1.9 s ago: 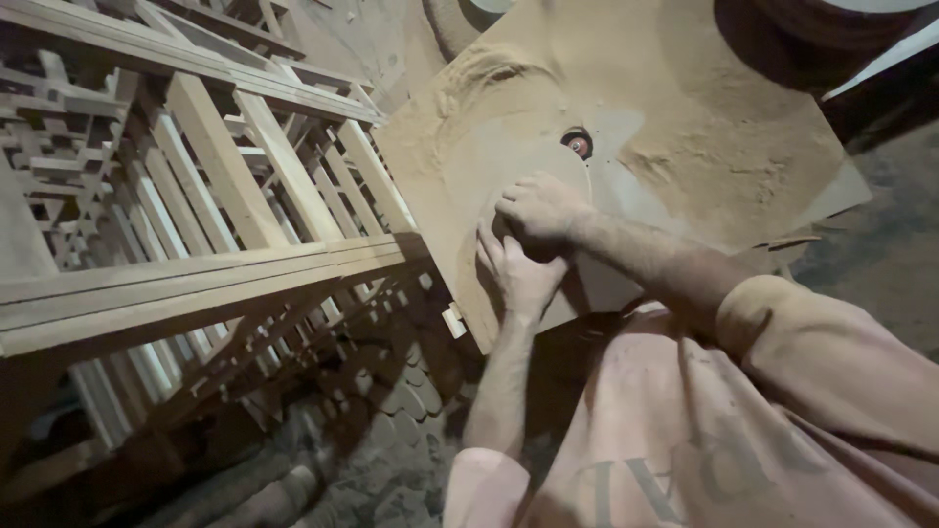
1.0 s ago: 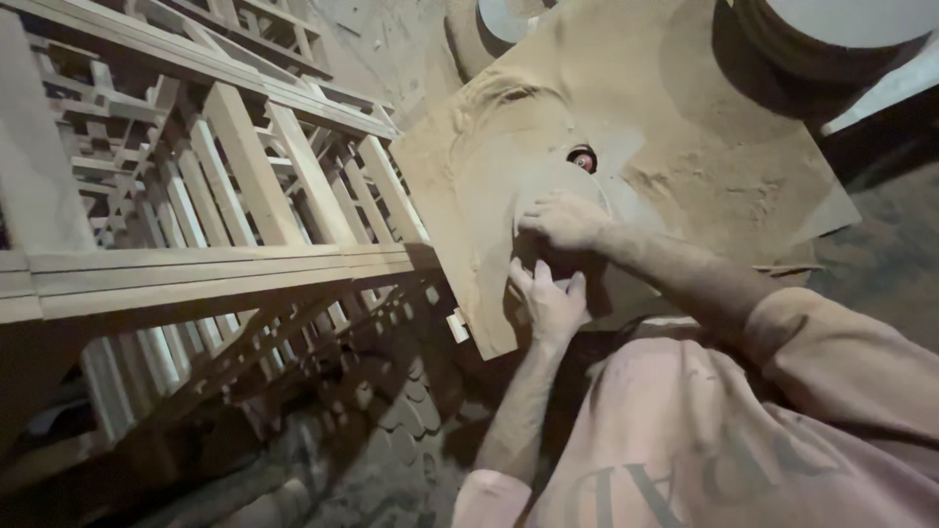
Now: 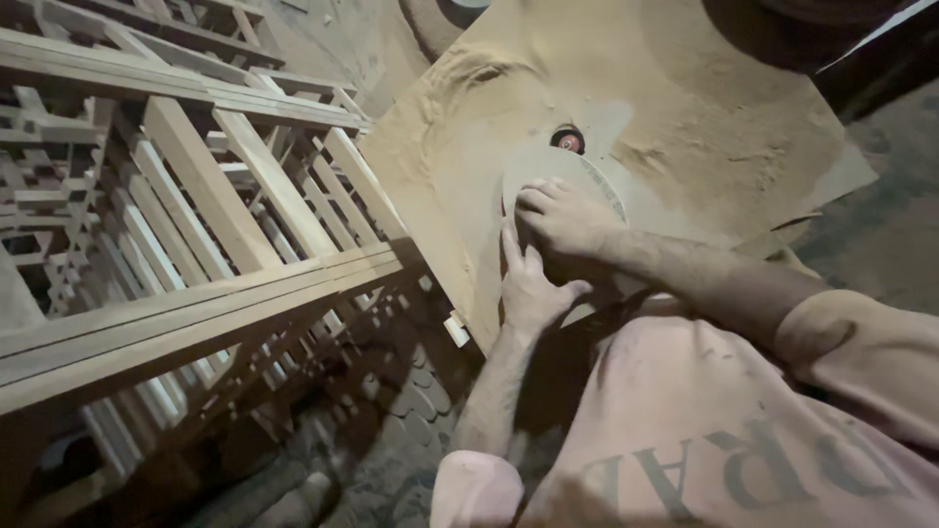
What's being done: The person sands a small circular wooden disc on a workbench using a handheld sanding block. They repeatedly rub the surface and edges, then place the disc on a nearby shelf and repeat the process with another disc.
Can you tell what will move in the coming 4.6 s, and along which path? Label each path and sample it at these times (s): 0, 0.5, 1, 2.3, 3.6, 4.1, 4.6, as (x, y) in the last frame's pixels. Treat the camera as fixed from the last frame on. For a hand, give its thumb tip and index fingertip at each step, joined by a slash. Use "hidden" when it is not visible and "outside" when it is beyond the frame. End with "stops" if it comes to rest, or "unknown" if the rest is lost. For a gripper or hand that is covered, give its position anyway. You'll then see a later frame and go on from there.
oval wooden disc: (565, 210) (560, 207) (561, 206) (572, 221) (565, 231) stops
left hand: (591, 287)/(527, 228) (602, 270)/(545, 243) (603, 265)/(546, 238) (547, 272)/(527, 191) (580, 277)/(513, 227) (569, 285)/(511, 214) (586, 285)/(513, 228)
right hand: (544, 253)/(521, 217) (548, 244)/(529, 228) (549, 244)/(529, 231) (547, 247)/(531, 217) (538, 246)/(530, 231) (536, 251)/(518, 223) (541, 256)/(522, 238)

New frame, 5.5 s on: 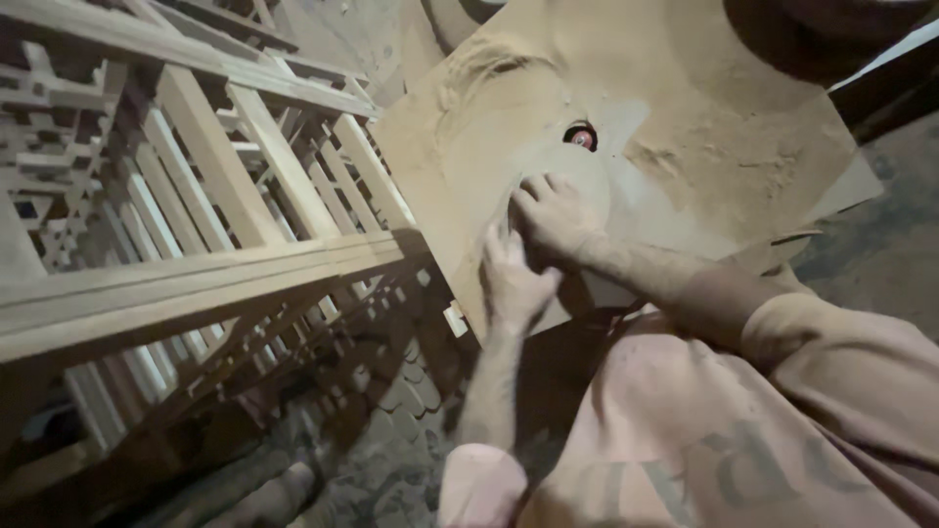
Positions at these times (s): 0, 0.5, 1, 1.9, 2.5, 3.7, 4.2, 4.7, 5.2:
oval wooden disc: (558, 205) (542, 208) (543, 208) (524, 220) (511, 223) (423, 397) (377, 479) (377, 485) (379, 492)
left hand: (554, 265)/(513, 221) (529, 258)/(509, 222) (563, 253)/(524, 243) (536, 275)/(504, 215) (554, 272)/(497, 234) (445, 463)/(443, 453) outside outside/(396, 520) outside/(380, 520)
right hand: (518, 224)/(516, 203) (514, 230)/(508, 213) (527, 240)/(511, 224) (515, 252)/(493, 225) (513, 257)/(489, 243) (480, 408)/(463, 393) (454, 517)/(409, 475) outside/(414, 486) outside/(412, 487)

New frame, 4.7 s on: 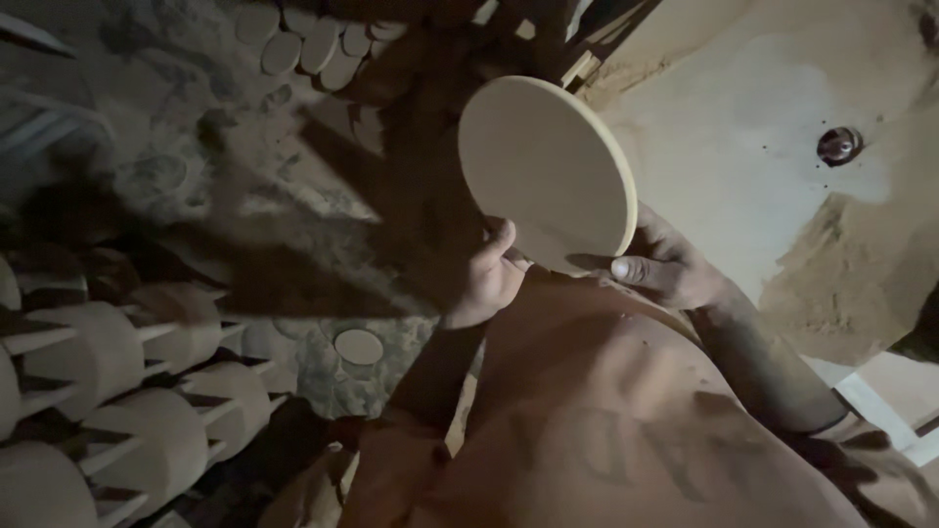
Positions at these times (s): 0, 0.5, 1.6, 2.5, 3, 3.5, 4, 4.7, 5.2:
oval wooden disc: hidden hidden hidden outside outside outside (879, 261) (851, 263) (843, 266)
left hand: (504, 226)/(515, 209) (504, 224)/(522, 199) (360, 327)/(354, 332) (587, 311)/(573, 297) (620, 302)/(613, 281) (740, 270)/(757, 229) (768, 314)/(830, 221) (749, 314)/(825, 218) (749, 313)/(831, 217)
right hand: (614, 269)/(590, 201) (618, 267)/(591, 201) (615, 321)/(599, 300) outside outside (926, 350)/outside (817, 321)/(892, 287) (791, 333)/(847, 295) (782, 336)/(841, 297)

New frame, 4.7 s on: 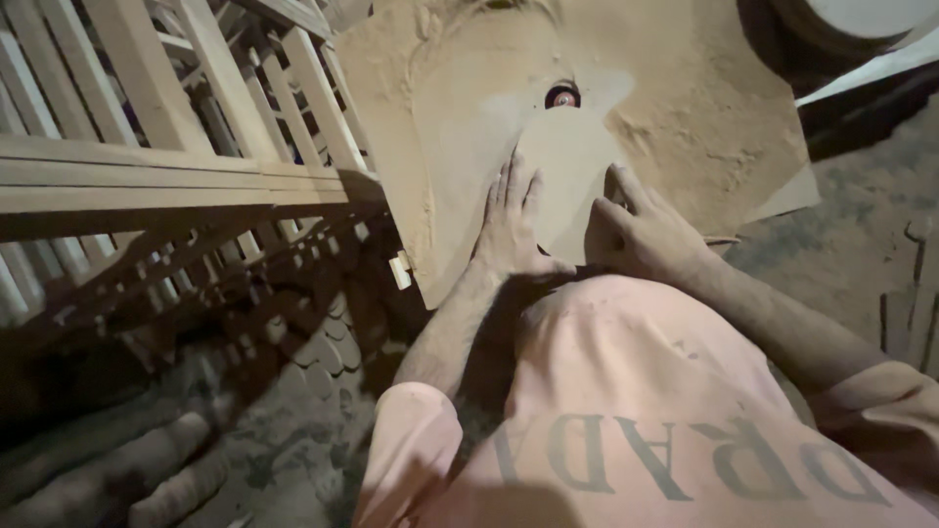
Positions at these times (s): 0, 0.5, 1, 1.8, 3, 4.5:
oval wooden disc: (568, 183) (567, 189) (564, 184) (528, 167) (507, 144) (494, 140)
left hand: (572, 270)/(531, 169) (570, 270)/(531, 166) (568, 263)/(528, 165) (547, 217)/(494, 145) (495, 164)/(492, 112) (474, 178)/(480, 110)
right hand: (600, 258)/(594, 202) (601, 265)/(596, 205) (614, 239)/(596, 200) (559, 223)/(567, 177) (529, 200)/(528, 183) (493, 194)/(494, 147)

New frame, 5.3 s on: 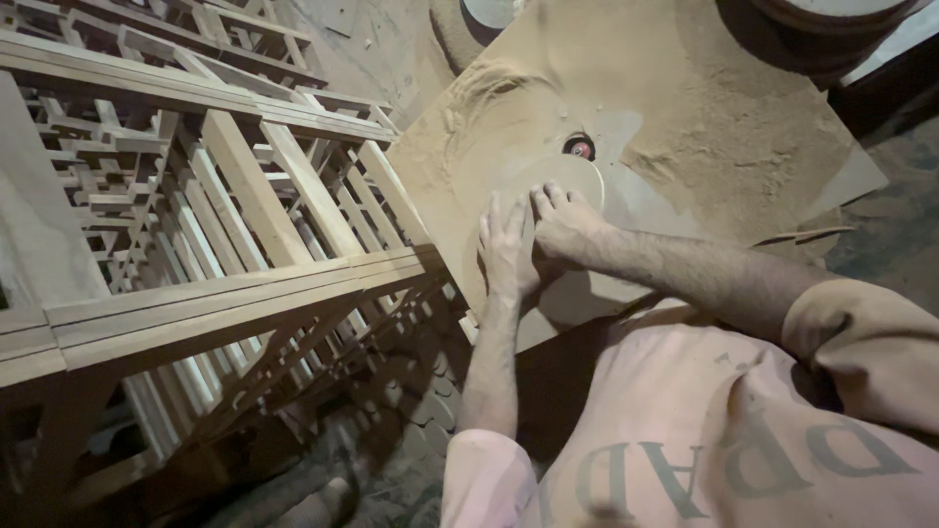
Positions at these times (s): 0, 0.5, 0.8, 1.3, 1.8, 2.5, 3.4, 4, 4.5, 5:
oval wooden disc: (543, 210) (547, 210) (542, 209) (525, 210) (526, 213) (534, 214) (541, 221) (547, 223) (560, 230) (555, 239)
left hand: (563, 262)/(519, 197) (566, 251)/(522, 204) (565, 243)/(518, 211) (524, 272)/(508, 207) (508, 253)/(505, 208) (546, 256)/(503, 208) (536, 285)/(531, 228) (544, 287)/(535, 233) (579, 286)/(540, 233) (582, 276)/(535, 238)
right hand: (547, 254)/(543, 217) (548, 252)/(534, 212) (543, 247)/(526, 210) (538, 274)/(530, 224) (527, 252)/(515, 211) (536, 244)/(518, 216) (564, 268)/(553, 225) (573, 264)/(555, 224) (578, 270)/(551, 229) (574, 268)/(553, 246)

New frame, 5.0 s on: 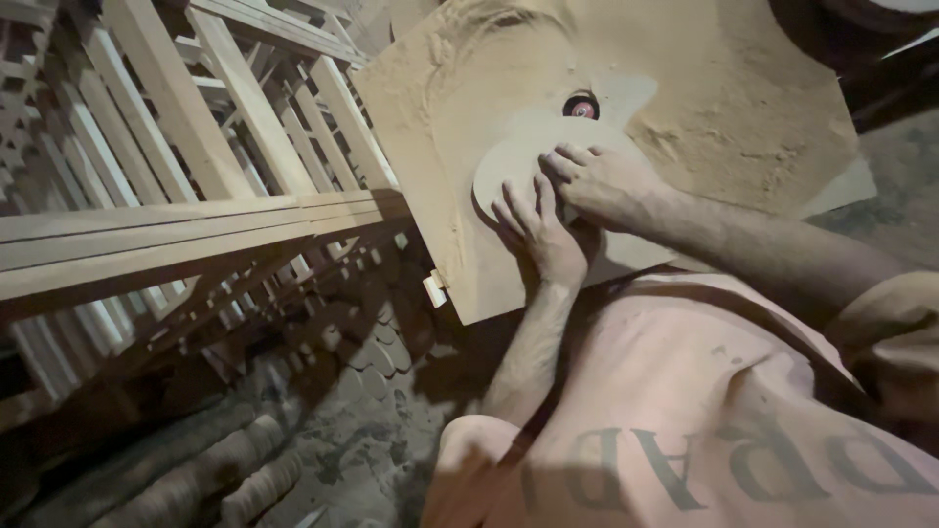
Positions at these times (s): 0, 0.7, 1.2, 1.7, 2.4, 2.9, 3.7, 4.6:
oval wooden disc: (562, 173) (574, 175) (568, 176) (554, 178) (545, 201) (527, 200) (545, 208) (534, 182)
left hand: (586, 217)/(540, 170) (547, 235)/(551, 164) (563, 244)/(545, 170) (562, 229)/(537, 179) (542, 245)/(531, 200) (557, 240)/(509, 200) (530, 279)/(540, 215) (535, 220)/(525, 177)
right hand: (580, 205)/(559, 180) (585, 212)/(573, 182) (581, 213)/(565, 180) (562, 236)/(561, 202) (543, 248)/(534, 204) (530, 239)/(513, 202) (562, 265)/(559, 223) (550, 229)/(535, 178)

